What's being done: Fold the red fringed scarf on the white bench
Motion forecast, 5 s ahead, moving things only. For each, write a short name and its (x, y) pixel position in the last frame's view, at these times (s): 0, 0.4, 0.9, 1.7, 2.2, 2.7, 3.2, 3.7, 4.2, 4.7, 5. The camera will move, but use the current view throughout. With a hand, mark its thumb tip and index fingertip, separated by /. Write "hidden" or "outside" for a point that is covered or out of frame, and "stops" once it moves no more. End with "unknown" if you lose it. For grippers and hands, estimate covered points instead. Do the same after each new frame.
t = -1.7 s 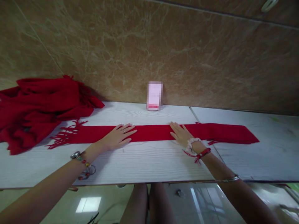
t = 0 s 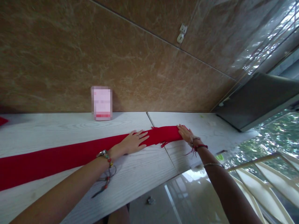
left hand: (145, 146)/(148, 138) (146, 146)/(149, 138) (147, 148)/(149, 139) (148, 135)/(153, 135) (152, 133)/(156, 131) (145, 139)/(153, 138) (139, 142)/(149, 141) (159, 142)/(161, 134) (157, 144)/(158, 140) (98, 167)/(109, 153) (87, 161)/(97, 147)
right hand: (178, 131)/(176, 126) (165, 134)/(161, 128) (177, 133)/(174, 128) (168, 138)/(164, 133) (174, 133)/(168, 129) (177, 138)/(170, 135) (179, 140)/(171, 136) (167, 134)/(164, 128) (165, 132)/(161, 126) (157, 143)/(151, 138) (147, 142)/(143, 135)

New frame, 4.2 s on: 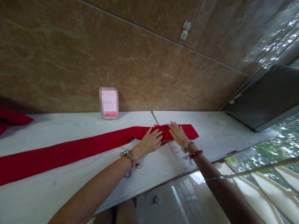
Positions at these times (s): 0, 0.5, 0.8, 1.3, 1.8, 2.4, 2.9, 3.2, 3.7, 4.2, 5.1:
left hand: (162, 142)/(163, 138) (106, 161)/(116, 149) (97, 156)/(105, 144) (55, 161)/(70, 149) (54, 164)/(66, 148) (60, 157)/(81, 151) outside/(2, 164) outside/(23, 151) (32, 159)/(43, 144) (97, 143)/(102, 132) (103, 149)/(108, 138)
right hand: (170, 130)/(166, 124) (162, 141)/(156, 136) (151, 140)/(148, 134) (122, 146)/(117, 140) (119, 147)/(116, 140) (106, 153)/(97, 149) (104, 154)/(96, 150) (62, 161)/(58, 150) (104, 148)/(102, 139) (127, 143)/(127, 133) (142, 137)/(140, 129)

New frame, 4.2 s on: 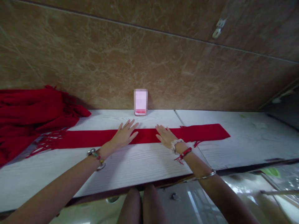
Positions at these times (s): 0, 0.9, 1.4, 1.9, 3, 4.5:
left hand: (135, 133)/(137, 125) (138, 138)/(141, 131) (69, 140)/(75, 132) (79, 135)/(79, 133) (62, 143)/(69, 135) (18, 150)/(32, 148)
right hand: (157, 136)/(155, 128) (169, 132)/(166, 125) (146, 137)/(142, 131) (132, 136)/(129, 131) (131, 138)/(127, 133) (132, 138)/(128, 133)

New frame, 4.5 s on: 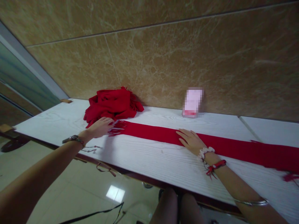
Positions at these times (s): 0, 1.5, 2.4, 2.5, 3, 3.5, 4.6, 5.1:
red fringed scarf: (180, 138) (180, 138) (180, 138) (180, 138) (180, 138) (180, 142) (184, 140) (188, 143)
left hand: (108, 127)/(113, 128) (167, 136)/(171, 131) (194, 143)/(198, 138) (192, 144)/(196, 139) (195, 140)/(194, 134) (204, 142)/(199, 142) (222, 139)/(215, 136) (237, 139)/(226, 138)
right hand: (180, 139)/(175, 133) (233, 149)/(226, 139) (285, 158)/(288, 147) (283, 161)/(287, 149) (227, 164)/(221, 151) (209, 154)/(205, 153) (224, 155)/(214, 148) (234, 159)/(228, 160)

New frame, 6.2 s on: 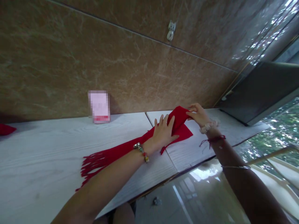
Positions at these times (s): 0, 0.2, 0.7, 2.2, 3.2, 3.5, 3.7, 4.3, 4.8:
red fringed scarf: (150, 136) (150, 140) (146, 138) (104, 147) (102, 148) (94, 150) (91, 152) (98, 148) (100, 149)
left hand: (177, 135)/(173, 116) (173, 143)/(174, 129) (163, 142)/(168, 133) (98, 155)/(110, 145) (110, 149)/(115, 137) (110, 150)/(114, 137) (113, 148)/(116, 136) (59, 167)/(69, 152) (88, 160)/(92, 147)
right hand: (186, 113)/(189, 108) (190, 125)/(193, 122) (181, 129)/(182, 126) (138, 133)/(136, 128) (131, 136)/(127, 130) (133, 129)/(131, 122) (121, 141)/(118, 133) (137, 136)/(132, 130) (99, 153)/(95, 146)

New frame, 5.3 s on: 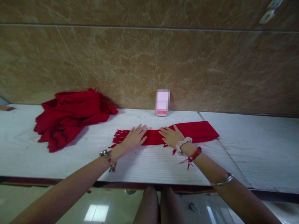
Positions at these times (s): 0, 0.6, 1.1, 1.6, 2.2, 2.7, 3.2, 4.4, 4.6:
red fringed scarf: (164, 135) (164, 135) (165, 135) (167, 134) (166, 135) (164, 135) (169, 133) (194, 128) (191, 132)
left hand: (145, 137)/(147, 131) (149, 133)/(151, 133) (148, 133)/(150, 133) (148, 136)/(152, 133) (134, 135)/(132, 135) (134, 134)/(131, 135) (138, 120)/(136, 124) (177, 123)/(178, 117) (176, 126)/(175, 120)
right hand: (163, 138)/(158, 133) (163, 138)/(156, 133) (162, 137)/(157, 132) (160, 139)/(155, 135) (152, 144)/(149, 142) (136, 142)/(135, 143) (144, 133)/(141, 132) (212, 119)/(218, 119) (210, 134)/(216, 135)

